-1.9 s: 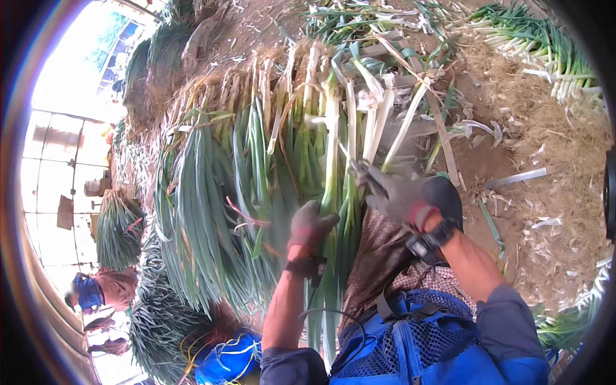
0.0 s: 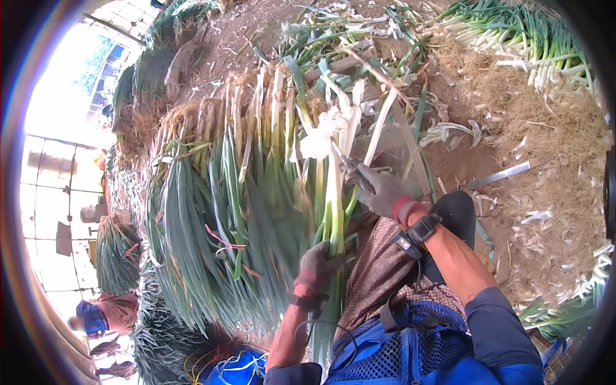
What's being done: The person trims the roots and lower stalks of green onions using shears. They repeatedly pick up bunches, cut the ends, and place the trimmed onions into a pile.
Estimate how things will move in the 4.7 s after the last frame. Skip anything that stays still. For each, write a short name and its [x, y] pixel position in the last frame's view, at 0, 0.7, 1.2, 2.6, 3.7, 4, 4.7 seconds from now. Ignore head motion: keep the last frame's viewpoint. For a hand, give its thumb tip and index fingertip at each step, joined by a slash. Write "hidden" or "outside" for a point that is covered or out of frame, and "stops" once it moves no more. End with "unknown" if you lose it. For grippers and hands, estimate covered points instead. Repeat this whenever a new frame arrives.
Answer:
metal hand tool with long thin tip: [352, 170] [344, 166] [369, 172] [370, 195] [363, 197] [364, 202] [366, 207]
left hand: [343, 258]/[338, 253] [347, 256]/[337, 252] [345, 220]/[328, 204] [339, 186]/[317, 183] [304, 166]/[282, 149] [298, 183]/[297, 176] [302, 182]/[287, 177]
right hand: [358, 190]/[362, 161] [353, 189]/[354, 159] [373, 200]/[377, 167] [375, 218]/[377, 184] [371, 223]/[372, 191] [372, 227]/[373, 196] [372, 230]/[375, 199]

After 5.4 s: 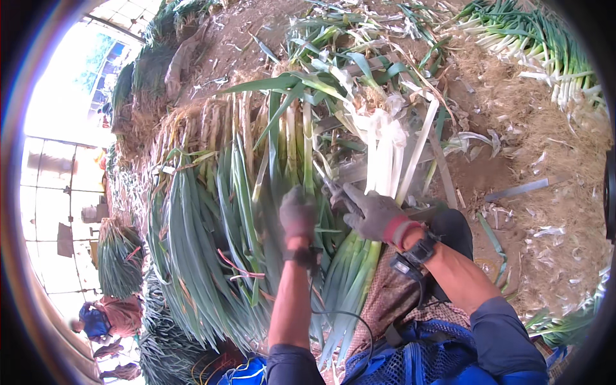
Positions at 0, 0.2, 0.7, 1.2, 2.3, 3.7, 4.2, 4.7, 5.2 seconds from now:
metal hand tool with long thin tip: [337, 192] [329, 159] [335, 151] [339, 151] [350, 208] [354, 212] [366, 203] [365, 192] [361, 202]
slender green onion: [308, 178] [308, 175] [316, 177] [323, 191] [341, 197] [341, 197] [341, 197] hidden hidden
thick green onion: [292, 168] [292, 168] [292, 168] [292, 168] [297, 200] [299, 189] [312, 188] [333, 188] [346, 193]
left hand: [308, 191]/[300, 184] [318, 194]/[303, 179] [321, 193]/[311, 193] [328, 211]/[317, 210] [302, 214]/[290, 201] [296, 210]/[293, 213] [296, 170]/[300, 174] [337, 210]/[326, 207] [353, 217]/[352, 209]
right hand: [348, 217]/[348, 183] [337, 178]/[339, 151] [345, 172]/[349, 147] [346, 170]/[350, 145] [363, 236]/[361, 202] [365, 238]/[360, 207] [379, 235]/[379, 201] [372, 224]/[369, 188] [371, 227]/[369, 191]

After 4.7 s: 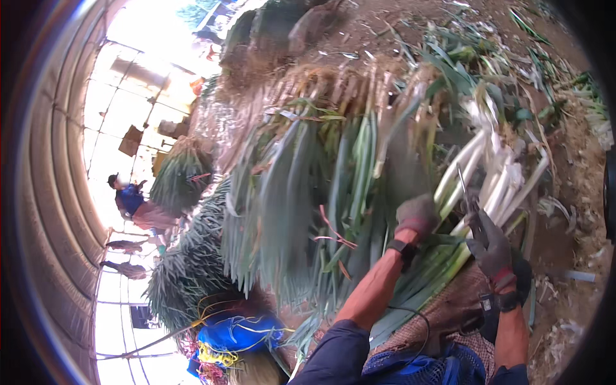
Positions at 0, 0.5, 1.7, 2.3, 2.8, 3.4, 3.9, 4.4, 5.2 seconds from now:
metal hand tool with long thin tip: [473, 212] [466, 220] [449, 138] [449, 128] [453, 135] [464, 202] [465, 207] [450, 205] [445, 191]
thick green onion: [441, 197] [451, 206] [455, 192] stops
green onion with curved stem: hidden hidden [433, 157] [437, 158] [431, 155] [435, 175] stops
left hand: [437, 218]/[427, 211] [447, 230]/[448, 223] [425, 184]/[415, 172] [426, 187]/[418, 180] [426, 184]/[423, 178] [438, 198]/[424, 197] [395, 174]/[392, 175] [419, 199]/[417, 195] [414, 192]/[402, 181]
right hand: [467, 242]/[476, 210] [465, 245]/[475, 213] [451, 161]/[456, 140] [452, 145]/[457, 128] [452, 149]/[455, 125] [468, 232]/[477, 200] [465, 235]/[471, 202] [451, 233]/[460, 204] [449, 218]/[454, 190]

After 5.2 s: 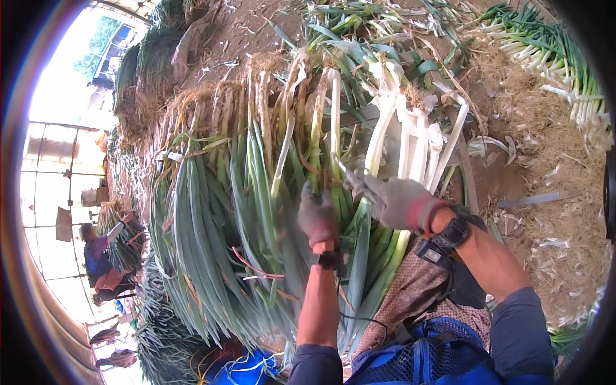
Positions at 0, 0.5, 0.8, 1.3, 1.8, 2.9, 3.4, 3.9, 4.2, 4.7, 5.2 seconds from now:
metal hand tool with long thin tip: [356, 181] [357, 120] [377, 188] [366, 135] [377, 177] [358, 165] [357, 187] [369, 183] [367, 182] [365, 188] [358, 204]
green onion with curved stem: [335, 171] [336, 166] [334, 178] [343, 196] [348, 199] [375, 169] [348, 180] stops
green onion with straight stem: [315, 154] [315, 154] [315, 154] [315, 154] [315, 154] [315, 154] [315, 154] [315, 154] [315, 154] [321, 152] [333, 155]
left hand: [325, 190]/[310, 182] [347, 198]/[337, 192] [345, 199]/[332, 191] [352, 211]/[343, 205] [353, 216]/[348, 208] [385, 223]/[370, 196] [315, 200]/[310, 195] [319, 156]/[316, 156] [253, 119]/[279, 104] [318, 173]/[315, 170] [327, 187]/[323, 183]
right hand: [371, 210]/[367, 176] [360, 142]/[359, 115] [392, 212]/[388, 179] [375, 160]/[376, 130] [386, 199]/[384, 165] [369, 194]/[369, 160] [371, 209]/[368, 177] [381, 209]/[379, 184] [378, 203]/[373, 182] [373, 209]/[368, 179] [371, 220]/[365, 187]

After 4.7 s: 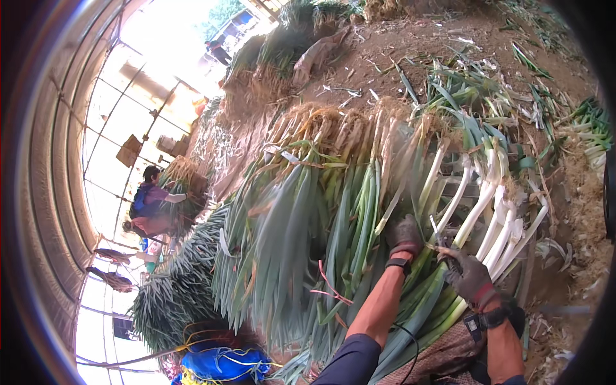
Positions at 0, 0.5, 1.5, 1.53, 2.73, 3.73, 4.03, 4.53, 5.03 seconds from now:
metal hand tool with long thin tip: [448, 255] [437, 266] [449, 231] [449, 221] [460, 261] [450, 265] [453, 267] [450, 274] [431, 281]
green onion with straight stem: [420, 210] [429, 216] [419, 224] [420, 224] [421, 242] [439, 254] stops
green onion with hooked stem: hidden hidden hidden hidden hidden hidden hidden [402, 213] [403, 231]
left hand: [411, 227]/[409, 223] [413, 242]/[410, 237] [404, 248]/[406, 244] [404, 248]/[407, 244] [404, 263]/[401, 263] [412, 251]/[406, 250] [399, 158]/[394, 160] [371, 234]/[364, 233] [393, 266]/[383, 261]
right hand: [448, 274]/[453, 248] [442, 283]/[448, 254] [448, 257]/[454, 235] [449, 247]/[455, 226] [456, 292]/[466, 259] [452, 291]/[459, 262] [453, 294]/[461, 266] [450, 300]/[459, 271] [437, 305]/[443, 272]

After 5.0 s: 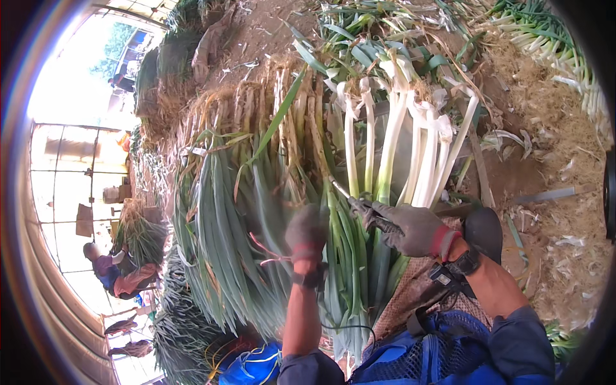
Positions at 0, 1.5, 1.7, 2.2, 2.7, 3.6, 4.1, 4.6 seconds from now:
metal hand tool with long thin tip: [367, 212] [382, 225] [376, 228] [349, 164] [358, 171] [373, 192] [373, 207] [356, 224]
green onion with hooked stem: [324, 173] [333, 188] [331, 188] [334, 193] [337, 191] [356, 191] [357, 197] [357, 197]
left hand: [328, 211]/[318, 210] [340, 214]/[331, 213] [334, 210]/[332, 210] [323, 201]/[328, 208] [325, 203]/[332, 213] [366, 227]/[369, 233] [305, 182]/[282, 173] [324, 213]/[308, 211]
right hand: [383, 234]/[376, 198] [400, 251]/[391, 215] [397, 255]/[386, 219] [362, 185]/[358, 164] [370, 194]/[364, 170] [384, 214]/[380, 181] [389, 231]/[386, 196] [375, 244]/[368, 211]

